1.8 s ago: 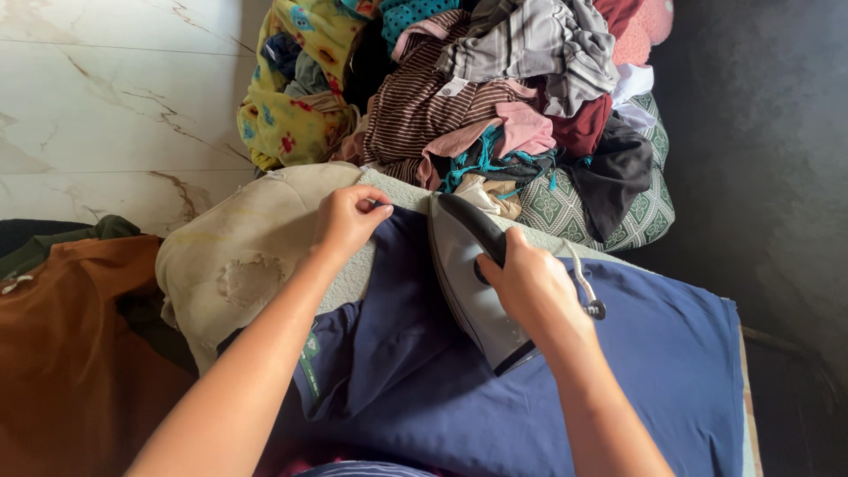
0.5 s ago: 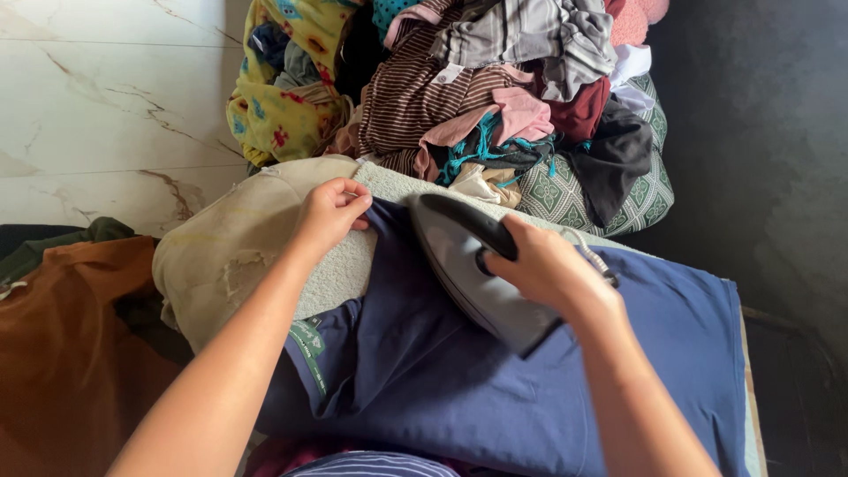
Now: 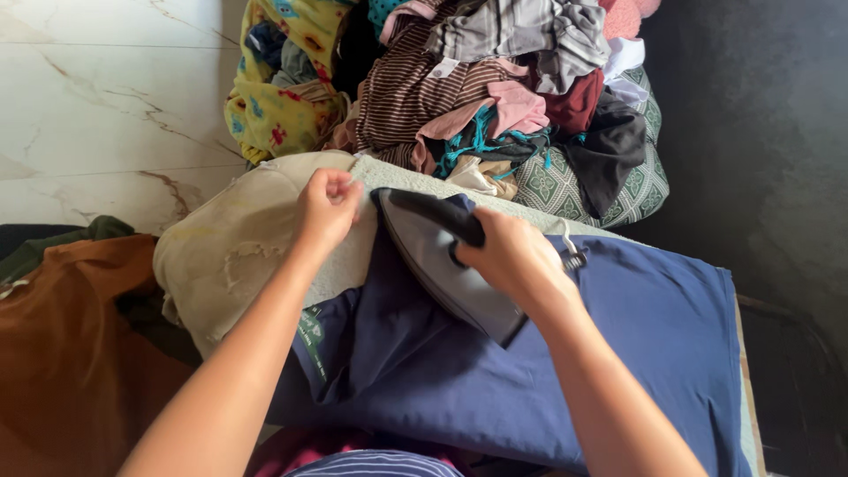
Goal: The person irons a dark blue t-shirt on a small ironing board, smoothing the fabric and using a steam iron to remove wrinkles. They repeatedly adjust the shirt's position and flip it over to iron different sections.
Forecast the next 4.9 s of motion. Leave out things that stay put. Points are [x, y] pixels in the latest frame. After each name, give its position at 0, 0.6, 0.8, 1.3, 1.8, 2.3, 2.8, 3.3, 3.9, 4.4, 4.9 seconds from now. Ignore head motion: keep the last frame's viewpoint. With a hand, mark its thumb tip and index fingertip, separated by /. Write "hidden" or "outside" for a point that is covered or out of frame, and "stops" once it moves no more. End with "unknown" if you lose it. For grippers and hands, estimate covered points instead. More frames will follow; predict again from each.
gray steam iron with black handle: [454, 262] [468, 304] [478, 307] [608, 349] [702, 373] [816, 428] [788, 420] [836, 433] stops
dark blue t-shirt: [504, 360] [500, 380] [497, 382] [490, 365] [516, 362] [516, 362] [516, 362] [495, 354] [470, 423] outside outside
left hand: [362, 188]/[351, 184] [373, 297]/[356, 291] [370, 296]/[356, 287] [387, 290]/[360, 265] [553, 314]/[552, 279] [651, 369]/[653, 341] [567, 301]/[568, 276] [406, 246]/[364, 184] [383, 275]/[372, 251] [352, 336]/[373, 352] outside
right hand: [464, 253]/[478, 237] [476, 288]/[485, 268] [484, 289]/[495, 268] [605, 341]/[608, 307] [695, 359]/[703, 324] [819, 415]/[819, 406] [779, 401]/[805, 374] [550, 279]/[554, 232] [497, 418]/[470, 340] outside/[354, 461] [380, 438]/[387, 374]

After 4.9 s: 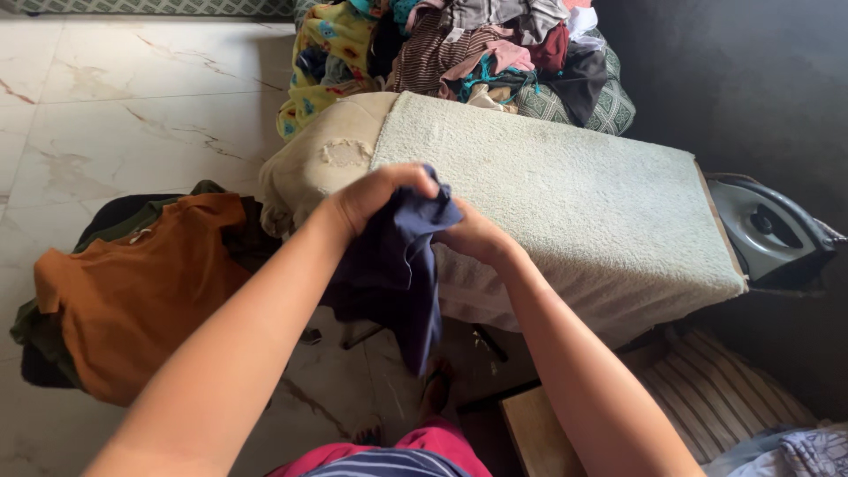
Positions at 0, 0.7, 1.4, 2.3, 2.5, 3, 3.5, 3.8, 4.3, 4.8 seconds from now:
gray steam iron with black handle: [762, 229] [762, 229] [762, 229] [762, 229] [762, 229] [762, 229] [741, 213] [771, 166] [625, 117] [565, 118]
dark blue t-shirt: [395, 265] [525, 239] [510, 198] [514, 213] [514, 212] [546, 214] [546, 214] [546, 214] [503, 235] [499, 223]
left hand: [425, 184]/[436, 191] [371, 158]/[386, 142] [389, 123]/[396, 116] [471, 130]/[463, 126] [470, 140]/[462, 136] [589, 150]/[583, 143] [681, 197]/[679, 199] [617, 161]/[616, 163] [470, 152]/[467, 135] [477, 140]/[468, 145]
right hand: [420, 231]/[418, 203] [682, 193]/[681, 183] [616, 143]/[619, 136] [577, 174]/[586, 174] [577, 173]/[588, 173] [689, 183]/[696, 176] [742, 227]/[760, 221] [776, 188]/[782, 178] [620, 148]/[614, 130] [565, 145]/[575, 129]

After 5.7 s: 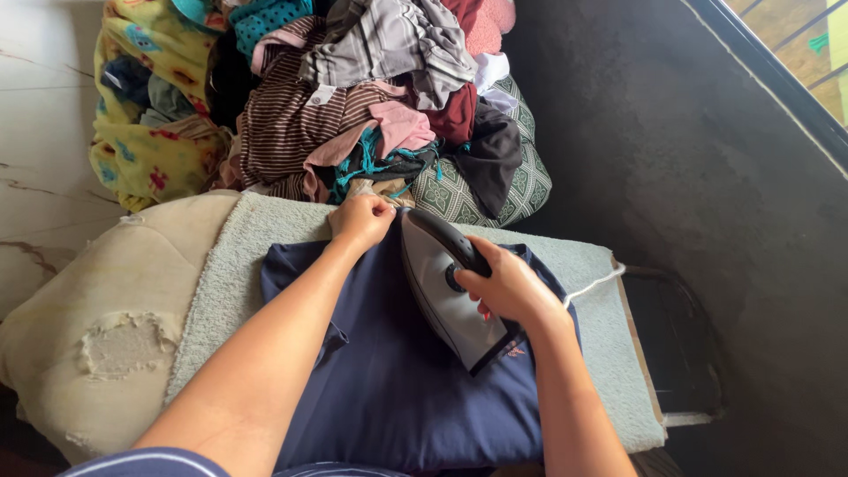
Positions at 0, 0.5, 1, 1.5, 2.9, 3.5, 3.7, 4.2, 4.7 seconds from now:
gray steam iron with black handle: [453, 289] [447, 280] [455, 291] [510, 318] [465, 335] [419, 310] [415, 331] [396, 332] [335, 308]
dark blue t-shirt: [404, 364] [406, 365] [406, 368] [414, 357] [407, 365] [392, 365] [386, 372] [385, 377] [394, 389]
left hand: [394, 210]/[389, 214] [395, 213]/[389, 215] [392, 214]/[387, 216] [401, 211]/[409, 207] [390, 229]/[374, 199] [297, 245]/[284, 236] [281, 256]/[280, 237] [218, 259]/[245, 260] [197, 240]/[200, 217]
right hand: [460, 277]/[460, 240] [453, 267]/[466, 228] [461, 280]/[485, 242] [517, 308]/[543, 259] [467, 331]/[469, 265] [424, 307]/[407, 243] [416, 331]/[402, 269] [401, 335]/[375, 268] [342, 301]/[325, 237]

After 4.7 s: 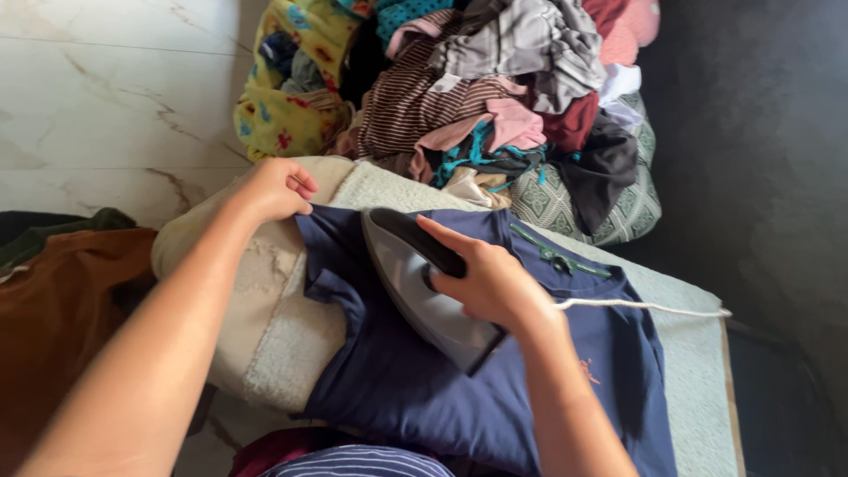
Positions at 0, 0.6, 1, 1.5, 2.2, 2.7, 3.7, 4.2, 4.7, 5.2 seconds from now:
gray steam iron with black handle: [431, 289] [402, 293] [404, 288] [388, 312] [407, 335] [445, 334] [625, 350] [802, 429] [771, 431] [767, 424]
dark blue t-shirt: [464, 384] [476, 375] [484, 371] [481, 369] [481, 383] [429, 309] stops
left hand: [306, 209]/[312, 189] [336, 269]/[317, 275] [306, 318]/[290, 315] [294, 336]/[279, 329] [292, 324]/[280, 326] [345, 280]/[347, 245] [577, 302]/[585, 272] [691, 379]/[706, 359] [741, 427]/[747, 394] [712, 380]/[741, 353]
right hand: [435, 285]/[428, 222] [398, 283]/[382, 214] [405, 279]/[389, 211] [391, 301]/[367, 230] [421, 334]/[373, 274] [446, 322]/[443, 252] [621, 334]/[627, 268] [817, 423]/[835, 368] [783, 422]/[808, 386] [762, 396]/[797, 360]

